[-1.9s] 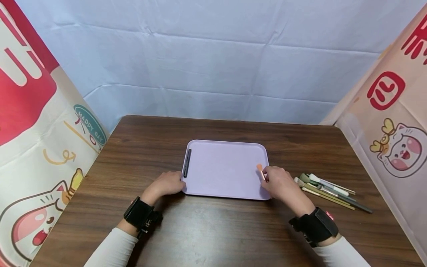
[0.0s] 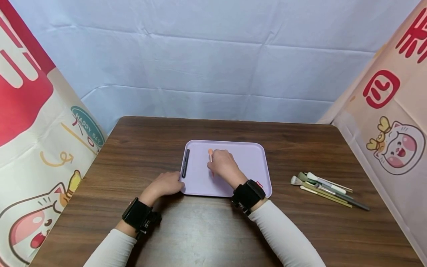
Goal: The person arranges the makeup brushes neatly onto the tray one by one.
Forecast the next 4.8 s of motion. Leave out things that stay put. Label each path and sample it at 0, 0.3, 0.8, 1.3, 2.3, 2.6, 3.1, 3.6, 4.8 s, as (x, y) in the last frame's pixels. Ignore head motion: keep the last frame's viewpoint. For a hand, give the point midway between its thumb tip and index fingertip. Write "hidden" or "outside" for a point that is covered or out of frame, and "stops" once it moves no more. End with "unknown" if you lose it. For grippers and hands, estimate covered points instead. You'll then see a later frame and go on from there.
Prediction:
small pink makeup brush: (211, 159) (206, 160) (198, 160) (194, 165) stops
right hand: (217, 166) (212, 166) (205, 166) (200, 165) (199, 168) (198, 168) (197, 168) (197, 168) (198, 164)

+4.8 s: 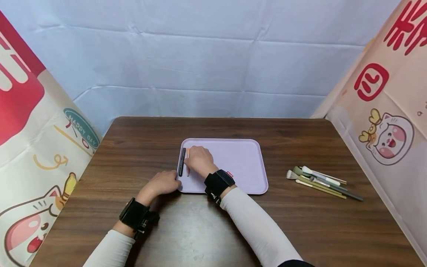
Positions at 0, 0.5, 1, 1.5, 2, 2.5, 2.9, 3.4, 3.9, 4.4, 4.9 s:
right hand: (194, 162) (202, 159) (215, 160) (232, 162) (251, 165) (265, 169) (278, 173) (299, 180) (314, 187) (319, 190) (321, 190)

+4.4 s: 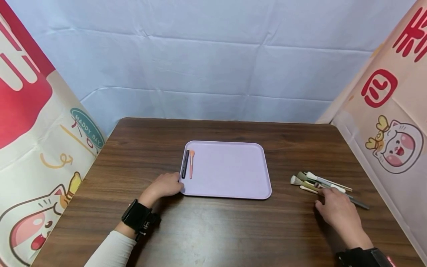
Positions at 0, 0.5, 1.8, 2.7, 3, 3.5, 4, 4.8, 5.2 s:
thin olive makeup brush: (324, 195) (323, 195) (320, 199) (311, 196) (305, 192) (289, 186) (274, 181) (250, 173) (239, 171)
right hand: (324, 196) (326, 196) (322, 199) (312, 194) (306, 191) (293, 186) (278, 180) (254, 172) (245, 169)

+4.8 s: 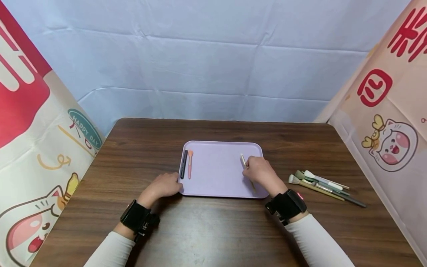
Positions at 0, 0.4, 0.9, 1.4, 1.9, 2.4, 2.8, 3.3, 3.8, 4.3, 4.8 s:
thin olive makeup brush: (248, 173) (238, 170) (227, 168) (215, 168) (206, 167) (201, 167) (198, 167) stops
right hand: (253, 171) (244, 168) (233, 165) (220, 164) (210, 163) (205, 163) stops

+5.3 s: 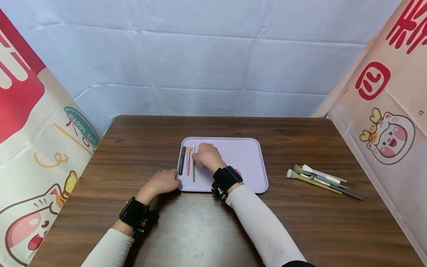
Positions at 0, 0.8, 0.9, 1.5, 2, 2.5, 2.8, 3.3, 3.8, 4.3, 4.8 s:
right hand: (203, 158) (213, 157) (216, 157) (234, 159) (253, 162) (268, 166) (276, 170) (294, 177) (304, 183) (312, 186) (314, 183)

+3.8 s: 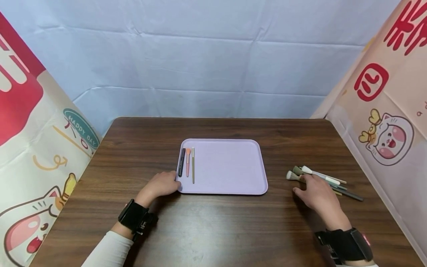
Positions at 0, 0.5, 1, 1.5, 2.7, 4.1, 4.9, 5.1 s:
thick olive makeup brush with white bristles: (313, 184) (313, 184) (313, 184) (312, 184) (308, 186) (292, 179) (277, 175) (272, 174)
right hand: (304, 185) (312, 187) (314, 185) (315, 183) (311, 184) (298, 179) (283, 175) (277, 173)

